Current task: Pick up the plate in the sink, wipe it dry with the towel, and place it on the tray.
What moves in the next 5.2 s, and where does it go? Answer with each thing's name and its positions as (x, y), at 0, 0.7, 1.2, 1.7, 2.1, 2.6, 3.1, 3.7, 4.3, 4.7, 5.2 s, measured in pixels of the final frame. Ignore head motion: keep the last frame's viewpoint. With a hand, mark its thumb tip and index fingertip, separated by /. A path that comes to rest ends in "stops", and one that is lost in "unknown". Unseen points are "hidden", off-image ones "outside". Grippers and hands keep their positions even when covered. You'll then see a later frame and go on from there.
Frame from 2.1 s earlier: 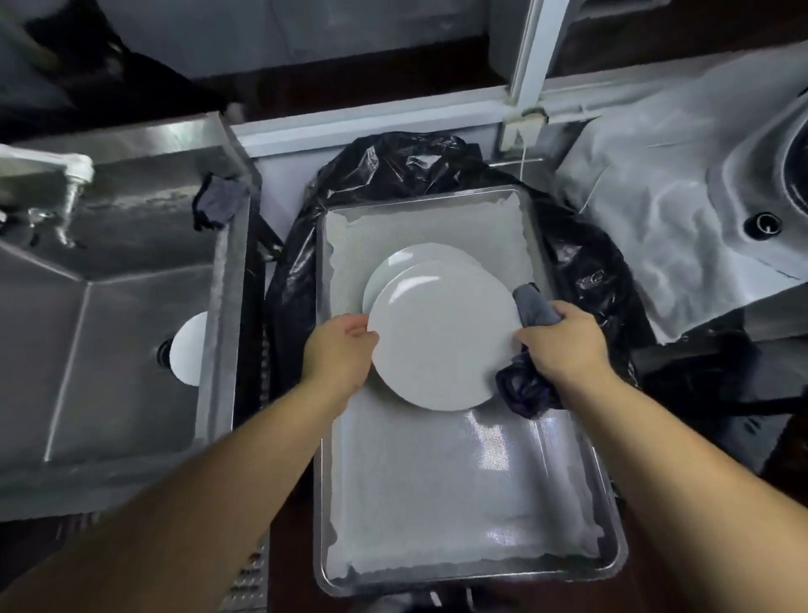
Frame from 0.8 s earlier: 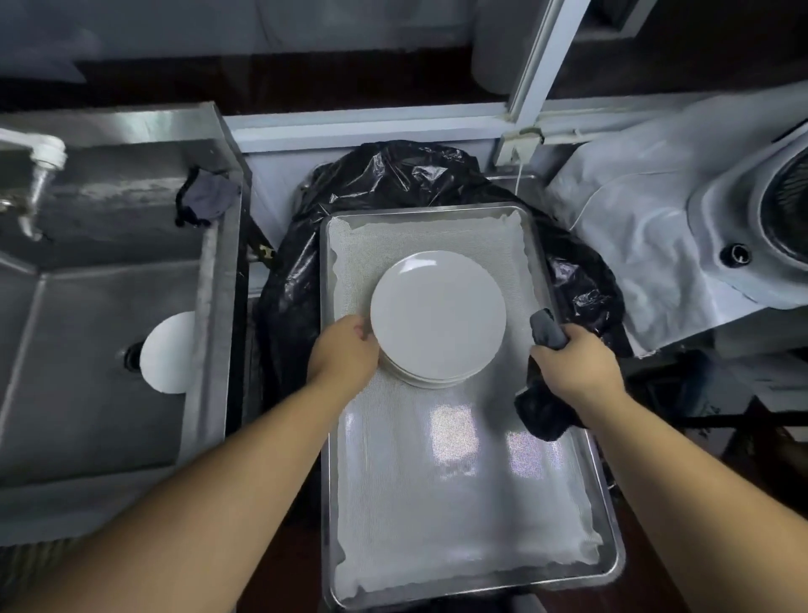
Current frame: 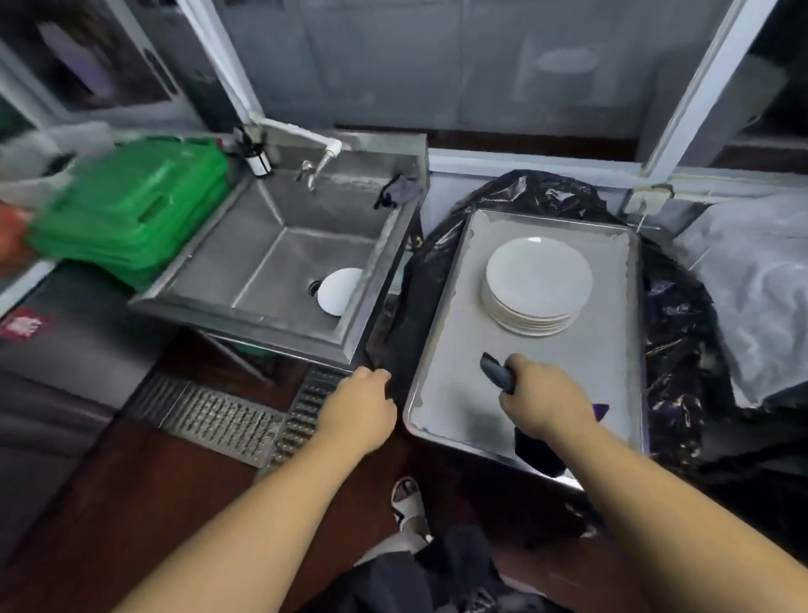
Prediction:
white round plate: (341, 292) (341, 292) (341, 292) (341, 292) (341, 292) (341, 292) (342, 286) (339, 287) (281, 246) (244, 193) (236, 164)
grey and purple towel: (533, 420) (230, 376) (202, 352) (283, 288) (304, 283) (317, 294) (338, 312) (335, 311) (300, 253) (254, 186) (220, 160)
left hand: (387, 396)/(387, 372) (142, 434)/(147, 415) (124, 403)/(126, 387) (176, 302)/(180, 291) (226, 277)/(238, 275) (270, 286)/(279, 287) (314, 292)/(318, 293) (315, 293)/(314, 290) (263, 251)/(272, 248) (222, 205)/(235, 189) (218, 173)/(224, 145)
right hand: (513, 388)/(512, 378) (230, 383)/(233, 368) (201, 359)/(204, 350) (270, 273)/(278, 270) (302, 268)/(311, 268) (323, 280)/(331, 283) (346, 299)/(353, 301) (346, 299)/(351, 299) (312, 237)/(311, 242) (251, 171)/(260, 163) (214, 148)/(217, 134)

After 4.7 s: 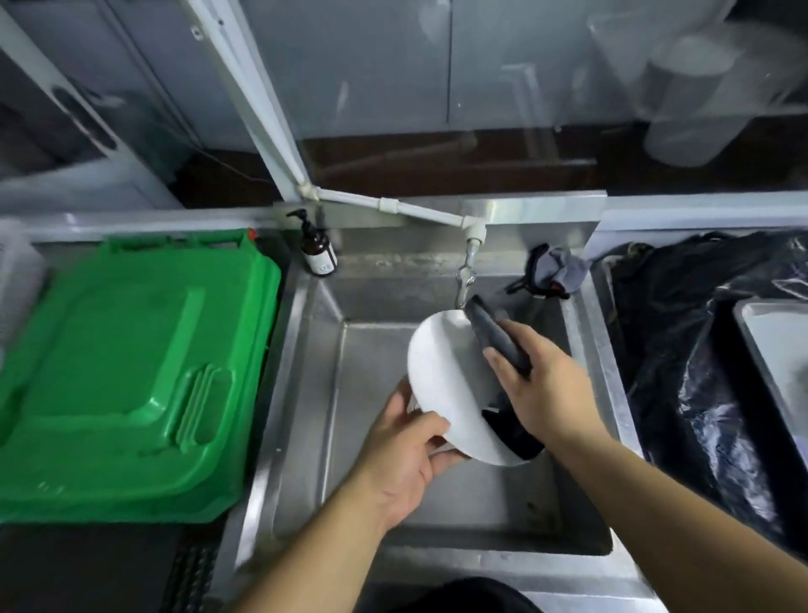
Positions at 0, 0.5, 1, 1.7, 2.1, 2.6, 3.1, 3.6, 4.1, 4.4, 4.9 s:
white round plate: (467, 386) (526, 375) (485, 336) (462, 372) (452, 332) (429, 335) (435, 343) (438, 329) (443, 343) (446, 335) (440, 336)
grey and purple towel: (506, 379) (527, 393) (503, 297) (462, 307) (508, 308) (494, 332) (490, 377) (465, 401) (493, 382) (479, 402) (494, 386)
left hand: (450, 428)/(442, 377) (504, 410)/(502, 344) (455, 412)/(458, 343) (405, 432)/(421, 368) (386, 419)/(393, 342) (353, 313)/(356, 357) (381, 316)/(380, 320) (400, 349)/(418, 348) (371, 309)/(388, 327) (414, 373)/(415, 337) (377, 312)/(405, 312)
right hand: (488, 349)/(491, 326) (517, 374)/(480, 324) (491, 256)/(483, 210) (431, 296)/(421, 226) (488, 269)/(500, 262) (482, 290)/(487, 293) (483, 339)/(472, 338) (463, 350)/(438, 351) (490, 339)/(476, 339) (479, 351)/(458, 354) (492, 341)/(481, 338)

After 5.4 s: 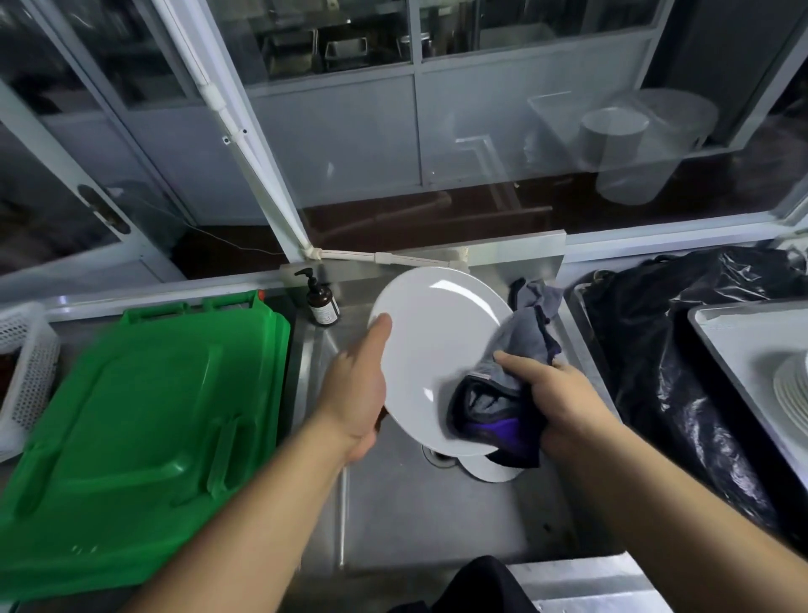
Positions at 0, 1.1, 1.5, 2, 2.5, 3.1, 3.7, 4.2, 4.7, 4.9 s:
white round plate: (448, 361) (477, 364) (476, 332) (458, 344) (455, 363) (417, 378) (436, 344) (446, 365) (448, 361) (440, 349)
grey and purple towel: (505, 392) (462, 336) (500, 351) (524, 401) (521, 425) (519, 402) (498, 393) (525, 380) (529, 387) (519, 373)
left hand: (391, 314)/(413, 316) (432, 332)/(453, 337) (482, 374)/(465, 319) (498, 416)/(477, 334) (390, 354)/(398, 348) (362, 369)/(370, 354) (398, 341)/(402, 331) (387, 319)/(402, 319) (394, 322)/(409, 316) (386, 305)/(403, 304)
right hand: (491, 361)/(489, 357) (444, 326)/(448, 279) (496, 272)/(468, 315) (513, 316)/(478, 310) (513, 336)/(484, 331) (528, 381)/(503, 368) (484, 357)/(468, 360) (516, 348)/(503, 349) (516, 357)/(506, 357) (512, 341)/(497, 341)

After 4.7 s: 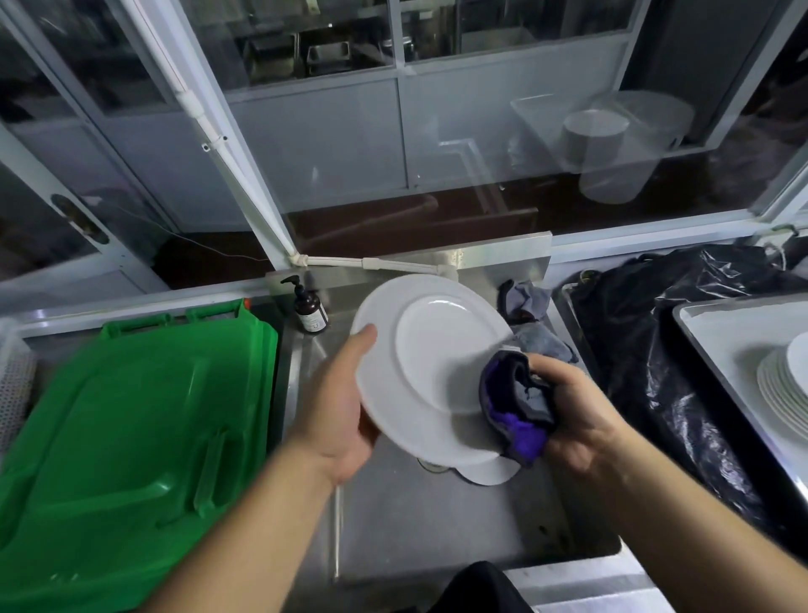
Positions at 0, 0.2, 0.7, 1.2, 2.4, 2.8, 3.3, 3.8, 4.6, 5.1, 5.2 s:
white round plate: (439, 370) (430, 358) (437, 378) (431, 364) (427, 348) (437, 372) (438, 361) (464, 403) (476, 360) (482, 368) (478, 374)
grey and purple towel: (521, 394) (510, 381) (522, 402) (499, 407) (488, 384) (517, 394) (475, 410) (467, 371) (504, 402) (570, 421) (565, 431)
left hand: (382, 333)/(399, 325) (374, 316)/(391, 313) (379, 322)/(398, 317) (402, 367)/(406, 347) (390, 328)/(403, 319) (378, 333)/(393, 323) (428, 369)/(442, 366) (440, 404)/(459, 396) (461, 429)/(485, 376) (447, 455)/(484, 402) (473, 462)/(487, 406)
right hand: (508, 364)/(497, 365) (503, 348)/(488, 348) (508, 369)/(500, 371) (487, 377)/(465, 370) (484, 350)/(466, 344) (506, 360)/(490, 359) (471, 388)/(468, 381) (439, 326)/(440, 337) (504, 331)/(481, 347) (539, 362)/(511, 361) (533, 375)/(509, 373)

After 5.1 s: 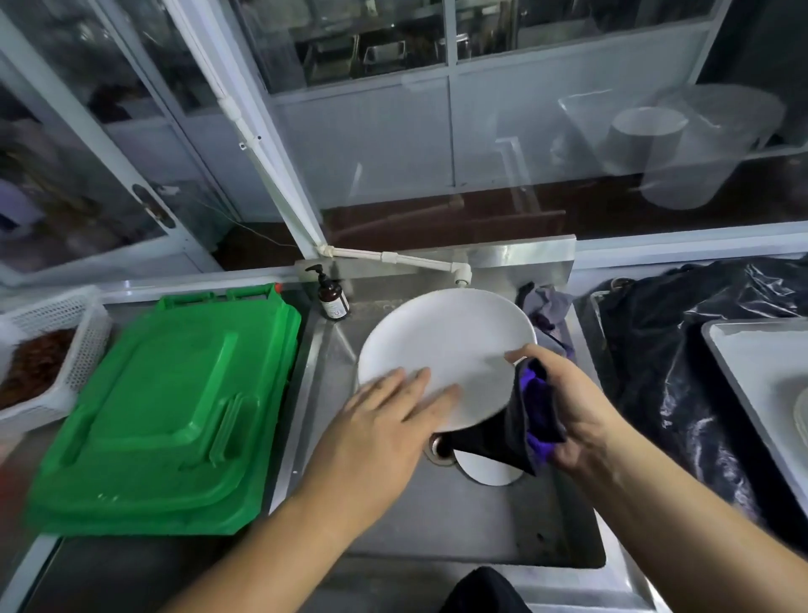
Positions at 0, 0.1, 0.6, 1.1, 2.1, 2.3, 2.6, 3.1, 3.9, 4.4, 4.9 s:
white round plate: (447, 359) (440, 364) (438, 435) outside hidden hidden hidden outside outside outside outside
grey and purple towel: (524, 417) (520, 427) (519, 546) outside hidden hidden hidden outside outside outside outside
left hand: (406, 436)/(444, 391) (422, 443)/(443, 394) (358, 402)/(375, 394) (532, 515)/(570, 532) unknown
right hand: (498, 357)/(478, 356) (493, 370)/(475, 367) (489, 474)/(494, 453) outside unknown

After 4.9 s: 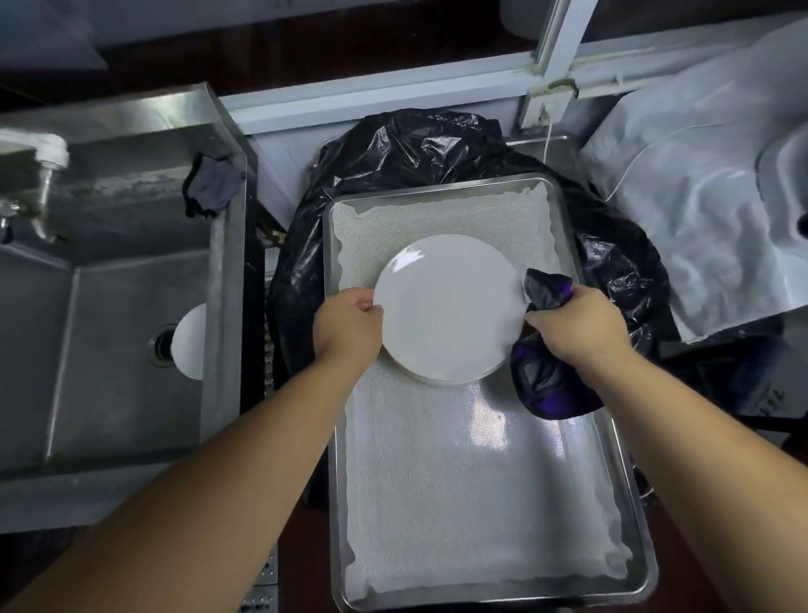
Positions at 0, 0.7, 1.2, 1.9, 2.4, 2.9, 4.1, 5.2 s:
white round plate: (193, 341) (193, 341) (193, 341) (193, 341) (193, 341) (193, 341) (204, 336) outside
grey and purple towel: (550, 354) (562, 440) (390, 582) outside (68, 479) (130, 420) (200, 400) outside
left hand: (371, 308)/(378, 294) (369, 397)/(361, 366) (184, 587)/(182, 529) outside outside outside/(2, 436) (187, 367)/(188, 361) outside
right hand: (535, 316)/(543, 317) (553, 394)/(551, 396) (360, 534)/(348, 528) outside (21, 461)/(25, 446) (109, 391)/(143, 371) (206, 374)/(208, 383) outside

